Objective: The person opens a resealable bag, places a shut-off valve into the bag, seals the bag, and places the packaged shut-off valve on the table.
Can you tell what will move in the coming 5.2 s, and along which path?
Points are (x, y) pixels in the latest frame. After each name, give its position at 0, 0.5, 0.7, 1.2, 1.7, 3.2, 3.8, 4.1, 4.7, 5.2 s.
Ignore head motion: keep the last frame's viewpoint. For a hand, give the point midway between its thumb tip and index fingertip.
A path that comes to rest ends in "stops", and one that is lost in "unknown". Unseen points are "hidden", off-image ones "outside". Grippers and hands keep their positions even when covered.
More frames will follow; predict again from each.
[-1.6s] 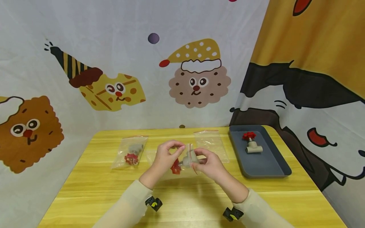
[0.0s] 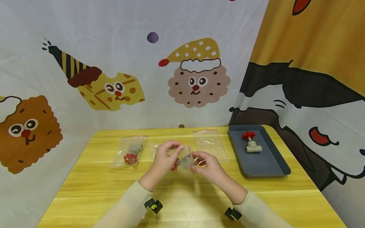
clear resealable bag with red zip line: (172, 160) (173, 158) (173, 158) (177, 160) (177, 160) (179, 162) (181, 163) stops
left hand: (185, 148) (183, 146) (183, 145) (179, 142) (178, 140) (181, 145) (183, 146) stops
right hand: (191, 161) (192, 168) (193, 167) (199, 157) (198, 155) (194, 151) (188, 149) stops

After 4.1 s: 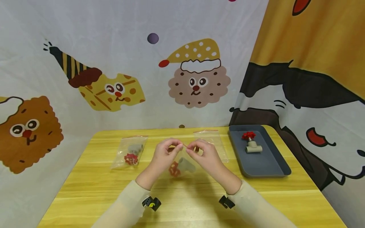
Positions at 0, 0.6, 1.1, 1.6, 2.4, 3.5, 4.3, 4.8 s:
left hand: (184, 146) (185, 147) (185, 147) (185, 148) (185, 148) (179, 146) (176, 144) (174, 143)
right hand: (187, 150) (186, 148) (186, 149) (186, 150) (189, 153) (195, 157) (202, 160) (207, 162)

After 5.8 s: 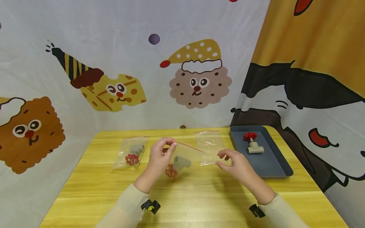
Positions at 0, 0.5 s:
right hand: (218, 161) (263, 149)

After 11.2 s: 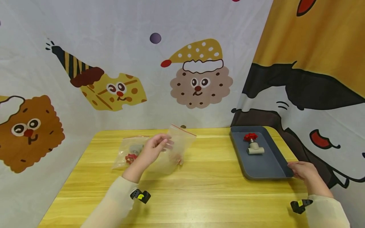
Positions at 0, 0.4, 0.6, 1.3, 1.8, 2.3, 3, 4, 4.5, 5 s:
clear resealable bag with red zip line: (173, 149) (173, 149) (173, 151) (177, 154) (177, 156) (175, 159) (176, 168) (177, 172) stops
left hand: (171, 139) (169, 140) (170, 141) (173, 145) (173, 145) (173, 143) (185, 157) (176, 161) (179, 150) (179, 145)

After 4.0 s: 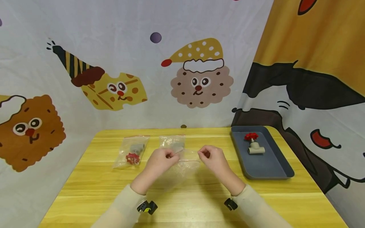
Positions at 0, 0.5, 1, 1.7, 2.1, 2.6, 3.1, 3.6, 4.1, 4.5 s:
clear resealable bag with red zip line: (177, 171) (179, 171) (177, 173) (175, 167) (177, 166) (174, 164) (174, 164) (179, 163) stops
left hand: (176, 160) (180, 149) (180, 145) (183, 143) stops
right hand: (199, 154) (198, 155) (195, 157) (189, 157) (190, 157) (190, 163) (191, 162) (217, 146) (248, 136) (252, 141)

